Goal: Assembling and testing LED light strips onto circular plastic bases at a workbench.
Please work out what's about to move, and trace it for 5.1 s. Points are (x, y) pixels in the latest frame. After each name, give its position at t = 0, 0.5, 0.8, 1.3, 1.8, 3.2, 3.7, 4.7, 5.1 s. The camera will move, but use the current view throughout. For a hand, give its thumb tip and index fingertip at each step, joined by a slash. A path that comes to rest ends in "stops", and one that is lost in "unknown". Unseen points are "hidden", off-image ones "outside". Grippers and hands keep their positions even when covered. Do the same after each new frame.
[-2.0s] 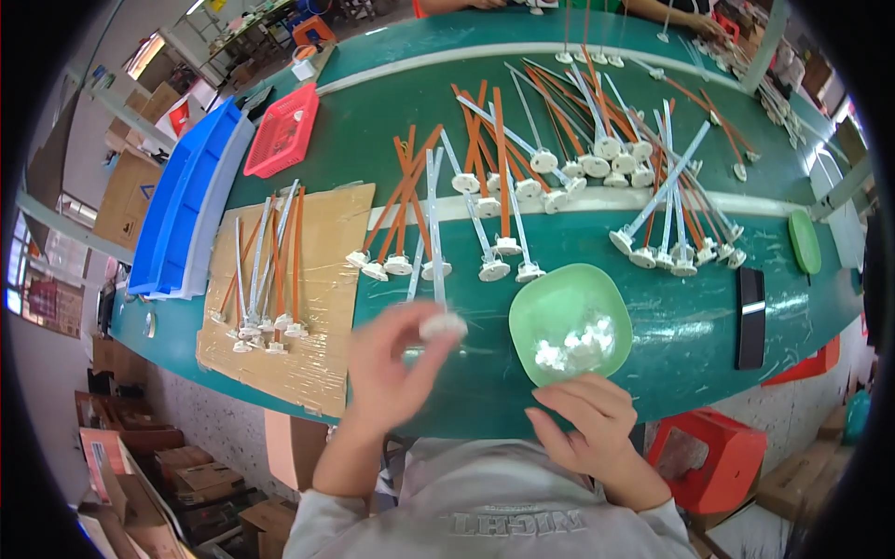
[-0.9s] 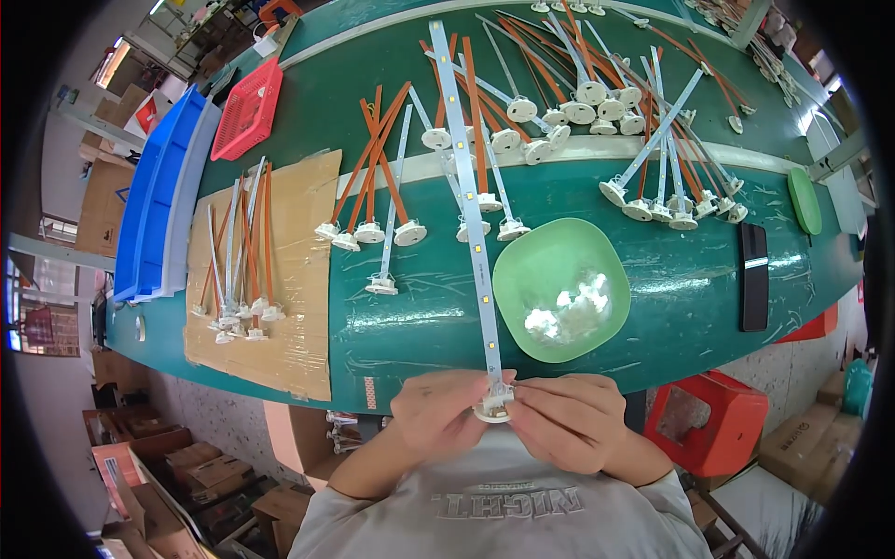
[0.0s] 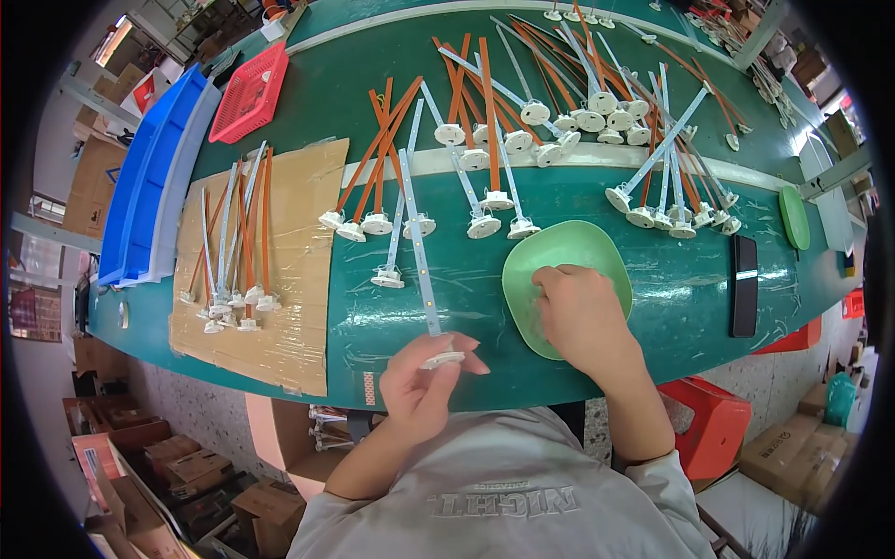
LED strip with round white base: (420, 263) (445, 243) (463, 235) (441, 236) (429, 293) (249, 244) (222, 248) hidden hidden
LED strip with round white base: (371, 150) (371, 150) (371, 150) (371, 150) (371, 150) (371, 150) (371, 150) (466, 242) (434, 256)
left hand: (452, 367)/(447, 333) (508, 347)/(504, 305) (524, 359)/(526, 327) (522, 382)/(505, 361) (506, 422)/(507, 349) (368, 323)/(373, 297) (214, 272)/(212, 256) (476, 383)/(474, 354) (488, 427)/(500, 370)
right hand: (549, 302)/(544, 288) (543, 325)/(546, 319) (544, 358)/(567, 347) (542, 382)/(550, 371) (563, 392)/(573, 385) (540, 398)/(554, 375) (570, 361)/(566, 356) (485, 386)/(492, 365) (508, 405)/(504, 403)

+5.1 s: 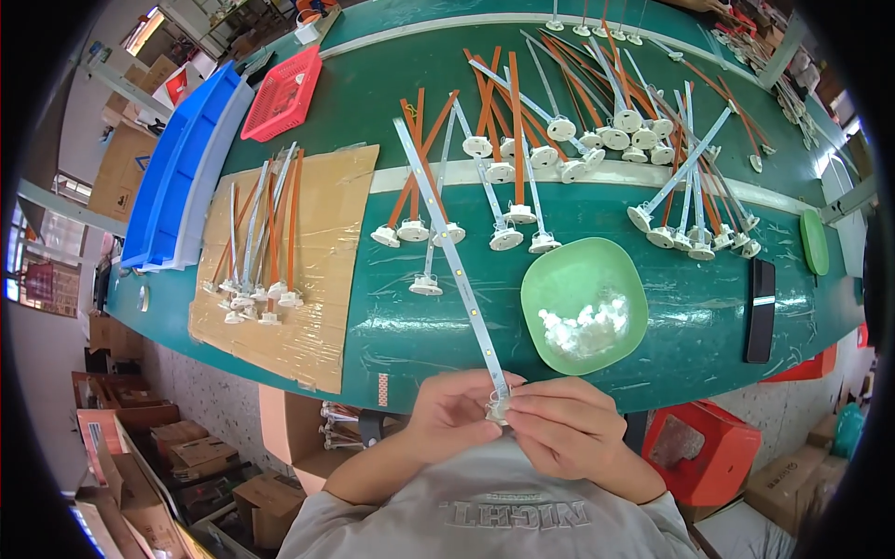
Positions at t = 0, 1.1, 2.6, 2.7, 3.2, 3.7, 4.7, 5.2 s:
LED strip with round white base: (456, 266) (424, 262) (378, 399) (385, 394) (404, 386) (396, 378) (395, 394) (389, 367)
left hand: (495, 436)/(511, 381) (475, 397)/(484, 354) (502, 444)/(485, 384) (490, 455)/(487, 386) (484, 470)/(486, 397) (484, 462)/(485, 391) (498, 455)/(495, 394) (488, 451)/(503, 395)
right hand: (517, 415)/(512, 412) (582, 339)/(572, 325) (525, 413)/(528, 412) (513, 429)/(515, 423) (514, 439)/(518, 434) (506, 429)/(509, 425) (528, 421)/(521, 413) (502, 432)/(505, 427)

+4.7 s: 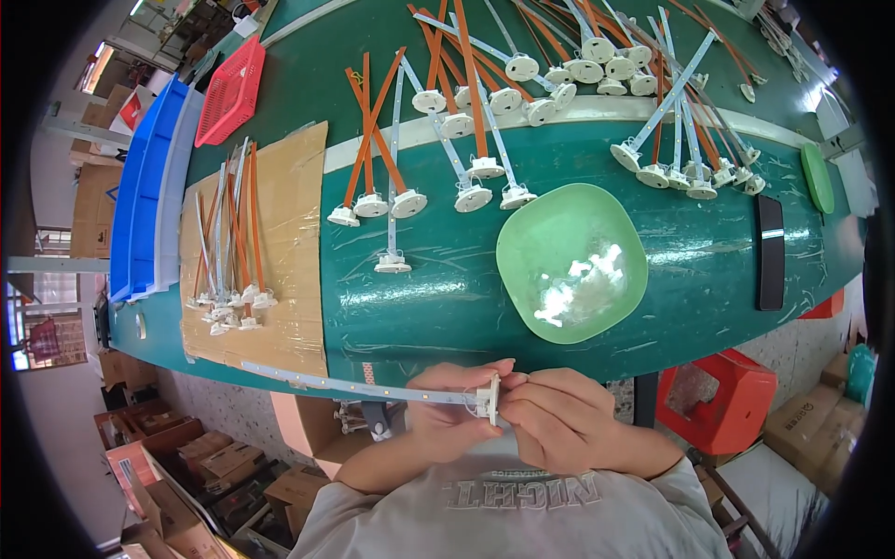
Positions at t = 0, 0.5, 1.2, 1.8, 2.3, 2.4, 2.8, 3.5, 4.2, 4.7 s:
LED strip with round white base: (375, 390) (363, 361) (186, 282) (212, 244) hidden hidden hidden hidden hidden hidden
LED strip with round white base: (369, 131) (369, 131) (369, 131) (369, 131) (369, 127) (355, 133) (462, 169) (449, 207) (444, 217) (453, 212)
left hand: (494, 442)/(481, 377) (481, 440)/(488, 380) (313, 310)/(292, 280) (233, 280)/(215, 293) (372, 230)/(349, 217) (362, 235)/(340, 223) (424, 381)/(450, 326) (477, 385)/(497, 330) (473, 380)/(491, 329) (490, 377)/(500, 332)
right hand: (523, 402)/(511, 397) (495, 418)/(495, 414) (516, 389)/(519, 383) (620, 310)/(620, 311) (614, 341)/(613, 342) (615, 344)/(617, 345) (489, 387)/(499, 377) (513, 376)/(514, 365) (557, 335)/(553, 326) (604, 259)/(592, 245)

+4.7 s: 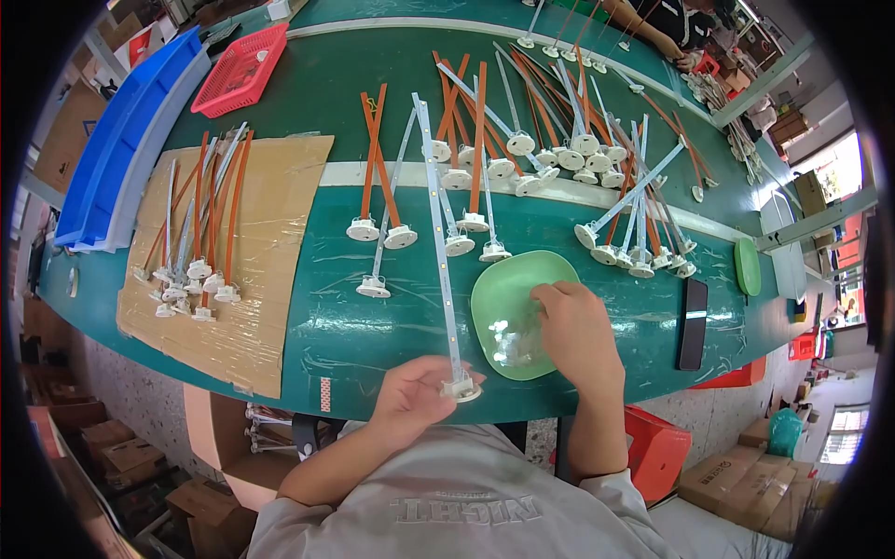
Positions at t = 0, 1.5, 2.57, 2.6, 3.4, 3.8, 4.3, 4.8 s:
LED strip with round white base: (439, 252) (464, 236) (429, 255) (433, 256) (367, 343) (364, 360) (340, 361) (219, 248)
left hand: (447, 402)/(458, 364) (444, 419)/(493, 348) (369, 461)/(442, 371) (363, 464)/(441, 375) (423, 431)/(418, 342) (447, 443)/(438, 370) (447, 435)/(438, 366) (340, 358)/(335, 306)
right hand: (551, 314)/(543, 301) (470, 419)/(470, 403) (474, 405)/(484, 394) (474, 405)/(483, 396) (508, 399)/(517, 397) (473, 401)/(484, 399) (473, 400)/(478, 397) (492, 395)/(503, 385)

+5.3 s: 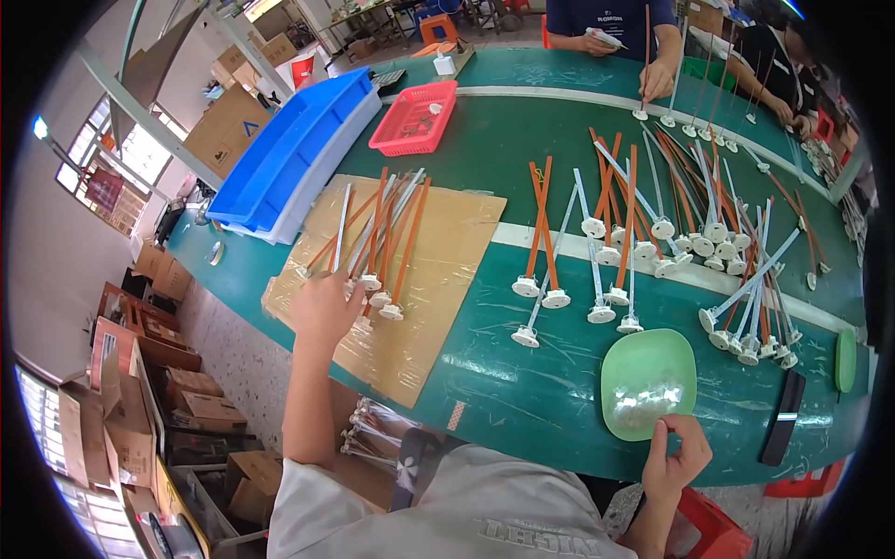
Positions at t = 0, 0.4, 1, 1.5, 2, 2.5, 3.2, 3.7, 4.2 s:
LED strip with round white base: (538, 225) (538, 225) (551, 246) (556, 334) (549, 353) (568, 358) (627, 315) (624, 323) (595, 353)
left hand: (360, 286)/(344, 284) (421, 292)/(411, 278) (501, 307)/(492, 310) (536, 464)/(569, 442) (545, 483)/(576, 450) (552, 474)/(577, 448) (550, 462)/(589, 445) (553, 468)/(592, 456) (562, 464)/(595, 443)
right hand: (663, 424)/(665, 424) (649, 428)/(653, 427) (621, 457)/(632, 451) (566, 465)/(578, 460) (580, 466)/(587, 456) (583, 461)/(598, 445) (572, 465)/(582, 460) (573, 469)/(582, 470) (581, 463)/(591, 457)

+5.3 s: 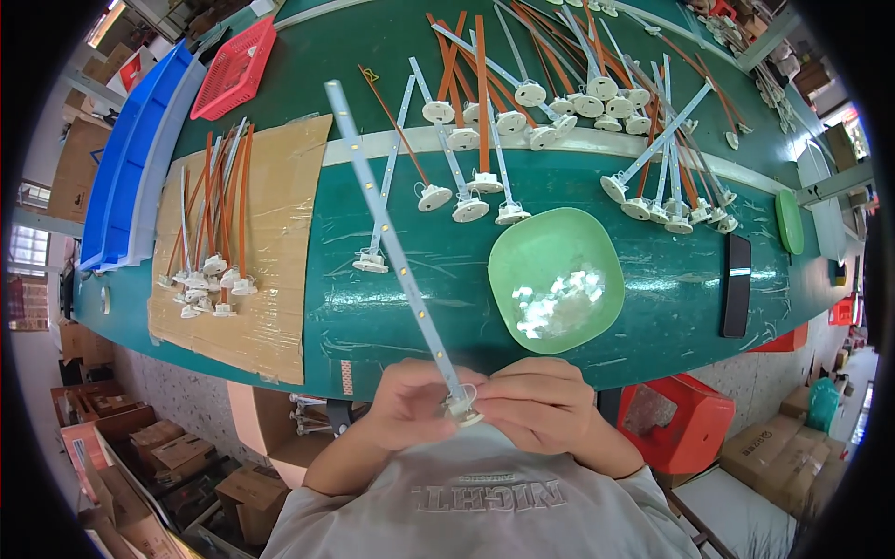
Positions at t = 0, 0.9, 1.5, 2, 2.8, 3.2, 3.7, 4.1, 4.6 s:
LED strip with round white base: (397, 259) (364, 279) (351, 291) (349, 295) (330, 308) (384, 298) (368, 327) (372, 329) (345, 356)
left hand: (447, 427)/(472, 375) (478, 410)/(484, 369) (482, 411)/(483, 365) (482, 413)/(484, 366) (481, 431)/(475, 343) (462, 430)/(486, 351) (422, 447)/(440, 349) (421, 461)/(439, 366) (466, 452)/(454, 353)
right hand: (483, 407)/(481, 399) (551, 307)/(550, 292) (547, 303)/(537, 286) (529, 311)/(526, 296) (504, 354)/(519, 348) (492, 372)/(534, 378) (487, 374)/(505, 359) (490, 379)/(499, 372) (517, 387)/(522, 387)

